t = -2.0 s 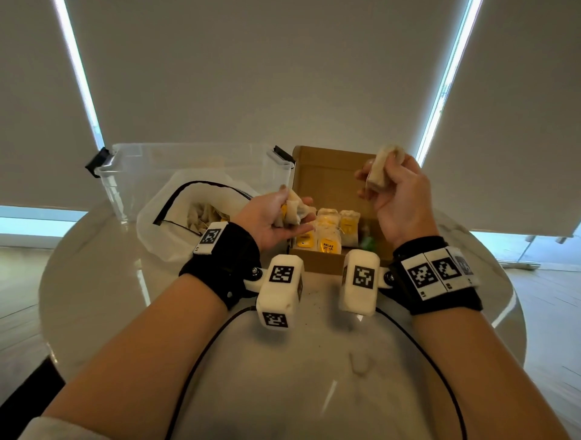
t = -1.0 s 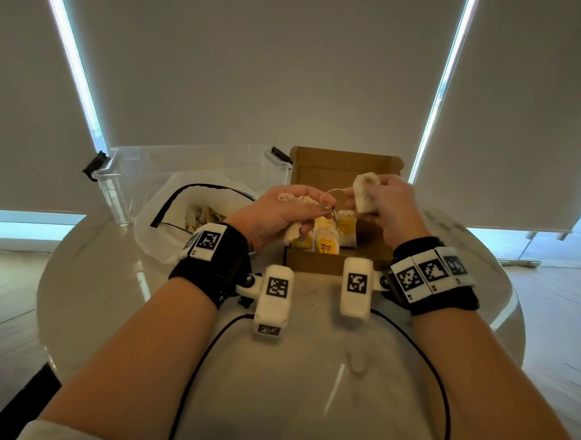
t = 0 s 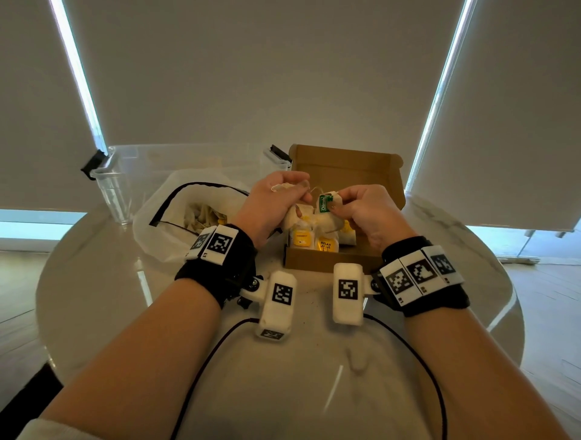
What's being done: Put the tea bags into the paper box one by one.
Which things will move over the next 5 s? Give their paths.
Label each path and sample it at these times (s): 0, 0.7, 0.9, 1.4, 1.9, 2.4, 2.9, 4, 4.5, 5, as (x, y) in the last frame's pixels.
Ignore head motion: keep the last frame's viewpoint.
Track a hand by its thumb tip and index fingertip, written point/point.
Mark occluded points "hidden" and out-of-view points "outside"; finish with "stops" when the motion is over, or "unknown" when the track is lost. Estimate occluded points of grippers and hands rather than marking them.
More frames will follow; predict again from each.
tea bag with green tag: (329, 203) (347, 221) (345, 225) (347, 234) (347, 234) (347, 234) (347, 234) hidden hidden hidden
bunch of yellow-tagged tea bags: (292, 209) (292, 210) (292, 210) (293, 211) (294, 225) (276, 207) (286, 187) (299, 215) (292, 230) (289, 222)
tea bag with yellow tag: hidden hidden hidden hidden (329, 209) (338, 201) (320, 192) (346, 231) stops
tea bag with yellow tag: hidden hidden hidden hidden hidden hidden hidden (305, 190) (341, 189) (361, 218)
left hand: (305, 182)/(308, 175) (293, 223)/(289, 223) (298, 194)/(295, 200) (292, 166)/(320, 192) (310, 202)/(318, 201) (291, 165)/(300, 187) (314, 193)/(299, 190) (301, 181)/(319, 190) (322, 190)/(329, 208) (296, 174)/(316, 209)
right hand: (327, 204)/(326, 200) (347, 226)/(347, 224) (346, 228)/(345, 225) (309, 185)/(307, 196) (336, 194)/(328, 187) (347, 193)/(337, 182) (331, 167)/(316, 185) (350, 210)/(346, 208) (348, 179)/(347, 176) (362, 214)/(362, 210)

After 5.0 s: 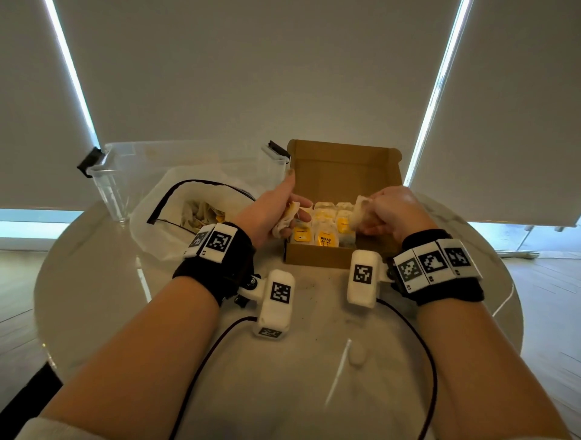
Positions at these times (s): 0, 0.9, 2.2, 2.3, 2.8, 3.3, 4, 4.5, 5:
bunch of yellow-tagged tea bags: (287, 218) (302, 203) (344, 222) (346, 224) hidden hidden hidden hidden hidden
tea bag with yellow tag: (360, 213) (345, 224) hidden hidden hidden hidden hidden hidden hidden
bunch of white tea bags: hidden hidden hidden hidden hidden hidden (189, 219) (189, 212) (196, 169)
left hand: (293, 169)/(314, 204) (303, 200)/(307, 181) (264, 182)/(279, 174) (213, 165)/(236, 150) (197, 227)/(184, 189) (172, 226)/(173, 182) (169, 232)/(173, 181) (169, 235)/(175, 182) (173, 218)/(182, 179)
right hand: (360, 209)/(360, 205) (341, 177)/(345, 191) (346, 231)/(348, 231) (349, 221)/(351, 222) (212, 211)/(204, 206) (182, 239)/(180, 219) (188, 234)/(183, 222) (200, 223)/(197, 216) (210, 158)/(204, 157)

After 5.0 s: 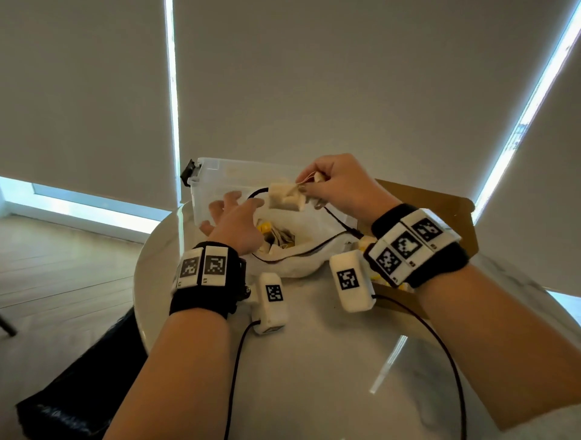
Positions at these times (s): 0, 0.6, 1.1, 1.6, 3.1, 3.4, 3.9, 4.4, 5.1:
bunch of white tea bags: (287, 196) (407, 223) (412, 243) (393, 222) (400, 235) (392, 250) (376, 248) (379, 232) (390, 239)
tea bag with yellow tag: hidden hidden (445, 242) (425, 230) (415, 277) (418, 280) (418, 280) (418, 280) hidden
white tea bag: hidden hidden hidden hidden hidden hidden (420, 240) (413, 237) (429, 279)
left hand: (252, 235)/(264, 200) (411, 217)/(411, 209) (439, 242)/(435, 240) (419, 221)/(416, 225) (412, 222)/(421, 221) (398, 239)/(408, 235) (388, 240)/(394, 230) (402, 229)/(401, 230) (410, 284)/(410, 269)
right hand: (301, 188)/(296, 186) (401, 219)/(405, 199) (457, 201)/(427, 214) (441, 216)/(441, 221) (413, 283)/(420, 280) (422, 249)/(424, 252) (421, 245)/(423, 241) (413, 240)/(409, 235) (430, 278)/(430, 278)

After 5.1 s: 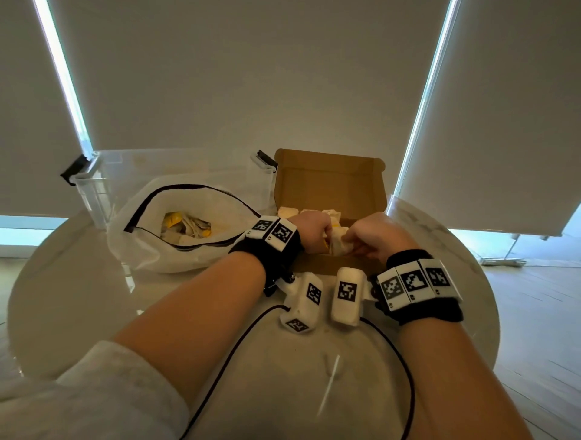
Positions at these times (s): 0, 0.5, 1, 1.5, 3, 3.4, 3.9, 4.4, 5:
bunch of white tea bags: (300, 209) (309, 212) (316, 208) (324, 212) (331, 239) (330, 244) hidden hidden hidden
bunch of yellow-tagged tea bags: hidden hidden hidden hidden hidden hidden hidden (172, 234) (183, 212)
left hand: (329, 248)/(329, 234) (310, 211)/(319, 197) (310, 211)/(317, 191) (314, 212)/(314, 195) (324, 231)/(335, 213) (272, 174)/(289, 156) (175, 223)/(172, 210) (161, 252)/(158, 198) (167, 257)/(163, 195)
right hand: (344, 239)/(344, 239) (329, 246)/(334, 244) (309, 212)/(314, 205) (332, 214)/(326, 197) (328, 251)/(333, 244) (336, 235)/(335, 238) (224, 182)/(215, 177) (167, 253)/(170, 244) (188, 196)/(176, 193)

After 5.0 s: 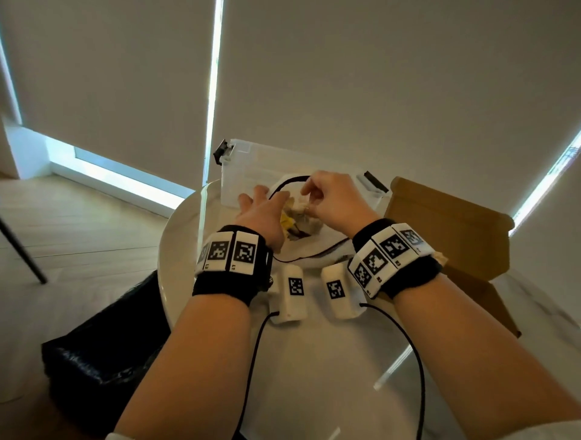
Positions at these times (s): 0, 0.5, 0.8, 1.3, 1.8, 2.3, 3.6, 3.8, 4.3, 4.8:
bunch of yellow-tagged tea bags: (301, 212) (370, 181) (439, 222) (422, 237) hidden hidden (404, 233) (406, 222) (421, 253) (423, 250)
white tea bag: hidden hidden hidden (464, 248) (479, 277) (448, 280) hidden hidden hidden hidden
tea bag with yellow tag: hidden hidden hidden hidden hidden hidden hidden hidden (444, 256) (444, 274)
left hand: (275, 247)/(286, 193) (316, 166)/(333, 160) (452, 200)/(447, 202) (445, 203)/(439, 225) (440, 292)/(426, 277) (427, 287)/(420, 277) (406, 198)/(416, 217) (413, 228)/(418, 216) (446, 257)/(434, 254) (426, 293)/(411, 282)
right hand: (310, 199)/(302, 194) (380, 174)/(382, 158) (433, 215)/(440, 197) (467, 240)/(467, 228) (489, 258)/(493, 259) (449, 274)/(454, 279) (430, 261)/(436, 245) (450, 256)/(449, 249) (449, 251)/(448, 249) (450, 276)/(446, 273)

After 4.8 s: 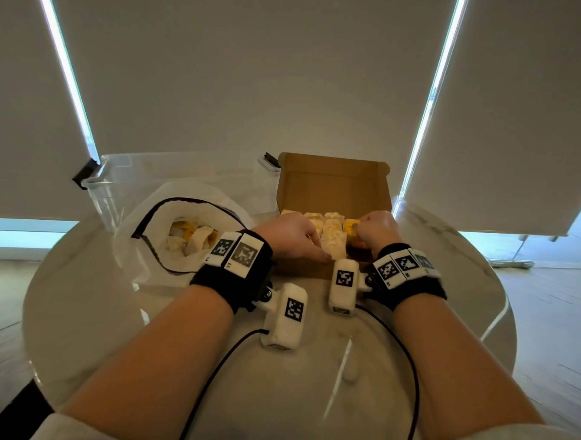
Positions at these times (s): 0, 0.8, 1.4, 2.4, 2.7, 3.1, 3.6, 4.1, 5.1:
bunch of yellow-tagged tea bags: (315, 215) (317, 209) (352, 234) (340, 229) (340, 229) (340, 229) (340, 229) (340, 229) hidden
bunch of crumpled tea bags: hidden hidden hidden hidden hidden (182, 234) (192, 229) (192, 235) (307, 199)
left hand: (332, 253)/(320, 247) (317, 203)/(311, 187) (285, 229)/(293, 209) (183, 252)/(175, 202) (179, 267)/(174, 203) (174, 266)/(171, 201) (168, 267)/(172, 204) (169, 266)/(170, 205) (324, 199)/(320, 177)
right hand: (357, 229)/(352, 228) (329, 191)/(327, 199) (360, 229)/(359, 230) (191, 231)/(182, 225) (179, 255)/(188, 248) (187, 246)/(194, 243) (191, 221)/(178, 209) (192, 223)/(194, 230) (305, 211)/(304, 185)

